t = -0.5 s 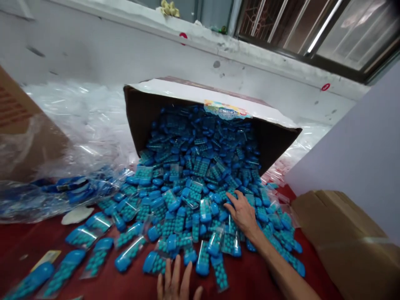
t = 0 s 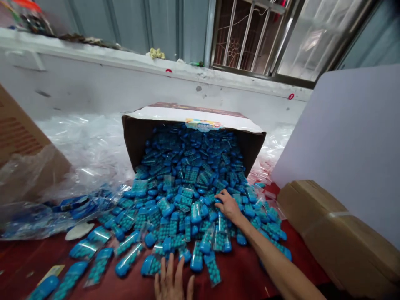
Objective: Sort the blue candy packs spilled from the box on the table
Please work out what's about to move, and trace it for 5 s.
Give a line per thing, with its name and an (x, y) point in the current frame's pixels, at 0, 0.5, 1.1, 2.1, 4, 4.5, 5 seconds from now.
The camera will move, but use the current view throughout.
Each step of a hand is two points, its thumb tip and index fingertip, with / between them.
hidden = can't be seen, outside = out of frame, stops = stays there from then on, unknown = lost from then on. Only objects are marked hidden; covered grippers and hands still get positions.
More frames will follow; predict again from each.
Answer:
heap of blue candy packs: (194, 218) (191, 219) (202, 218) (200, 214) (193, 210) (195, 210) (196, 219)
right hand: (218, 203)/(215, 197) (220, 208)/(221, 193) (189, 275)/(182, 254) (195, 258)/(191, 242) (259, 195)/(255, 193) (267, 192)/(266, 191) (269, 193)/(266, 191)

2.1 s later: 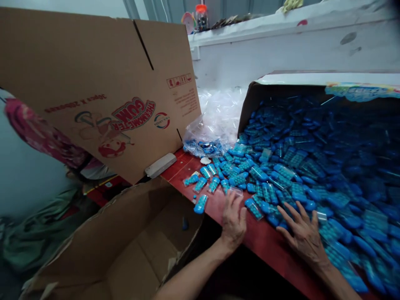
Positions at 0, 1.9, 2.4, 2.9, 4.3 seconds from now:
heap of blue candy packs: (291, 193) (279, 187) (281, 188) (280, 196) (306, 190)
right hand: (281, 223)/(278, 208) outside outside outside (311, 222)/(310, 205)

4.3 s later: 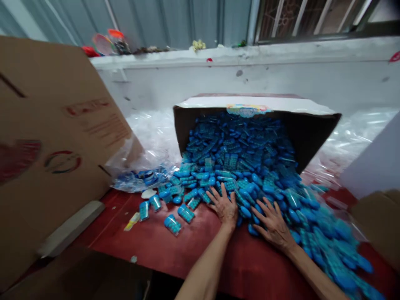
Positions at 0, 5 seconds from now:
heap of blue candy packs: (250, 192) (243, 210)
left hand: (232, 194)/(222, 185) (161, 178)/(159, 178)

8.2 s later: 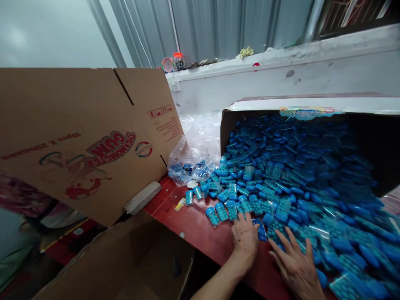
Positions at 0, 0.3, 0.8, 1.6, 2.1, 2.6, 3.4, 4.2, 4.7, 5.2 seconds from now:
white round pad: (193, 184) (193, 184) (195, 181) (194, 209) (194, 209) (194, 209) (191, 204) (237, 179) stops
stack of dark blue wrappers: (260, 230) (260, 230) (260, 230) (250, 225) (250, 225) (249, 227) (247, 226) (254, 226) (262, 234) (252, 224)
left hand: (255, 227)/(249, 215) (212, 198)/(212, 202) (193, 180)/(190, 184) (204, 214)/(198, 209) (245, 228)/(246, 227) (247, 222)/(243, 218) (191, 209)/(189, 206) (248, 201)/(245, 194) (260, 233)/(259, 236) (248, 220)/(241, 226)
right hand: (275, 252)/(269, 240) (278, 256)/(271, 246) (284, 267)/(274, 255) (257, 228)/(254, 228) (255, 226)/(254, 228) (253, 224)/(254, 225) (254, 225)/(251, 223) (258, 223)/(258, 223) (265, 231)/(260, 220) (259, 219)/(258, 222)

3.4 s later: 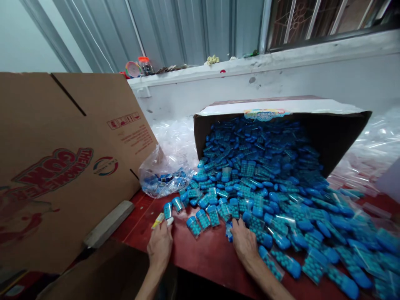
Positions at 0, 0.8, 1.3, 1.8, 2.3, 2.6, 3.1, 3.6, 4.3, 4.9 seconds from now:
white round pad: (169, 221) (215, 184) stops
stack of dark blue wrappers: (229, 231) (234, 230) (242, 236) (232, 228) (236, 223) (227, 216) (220, 216) (222, 213) (250, 228) (235, 227)
left hand: (170, 227)/(169, 223) (226, 206)/(224, 198) (240, 236)/(240, 239) (229, 225)/(223, 232) (229, 213)/(226, 219) (221, 208)/(216, 213) (215, 207)/(213, 211) (218, 208)/(215, 213) (250, 222)/(249, 223) (228, 225)/(226, 231)
right hand: (236, 228)/(233, 226) (238, 225)/(238, 225) (244, 232)/(239, 222) (239, 220)/(239, 223) (244, 213)/(245, 206) (232, 215)/(231, 206) (227, 217)/(225, 210) (228, 208)/(227, 202) (253, 217)/(258, 231) (242, 214)/(244, 226)

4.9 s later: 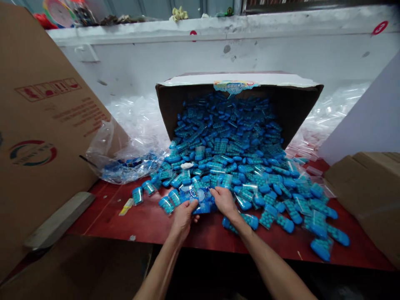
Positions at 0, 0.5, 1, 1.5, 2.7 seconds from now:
stack of dark blue wrappers: (204, 201) (206, 204) (219, 204) (222, 206) (213, 211)
left hand: (197, 201)/(196, 206) (203, 198)/(203, 198) (218, 198)/(218, 200) (222, 200)/(221, 205) (211, 209)/(211, 217)
right hand: (212, 189)/(213, 199) (210, 194)/(211, 192) (222, 197)/(227, 205) (226, 201)/(229, 210) (233, 228)/(228, 218)

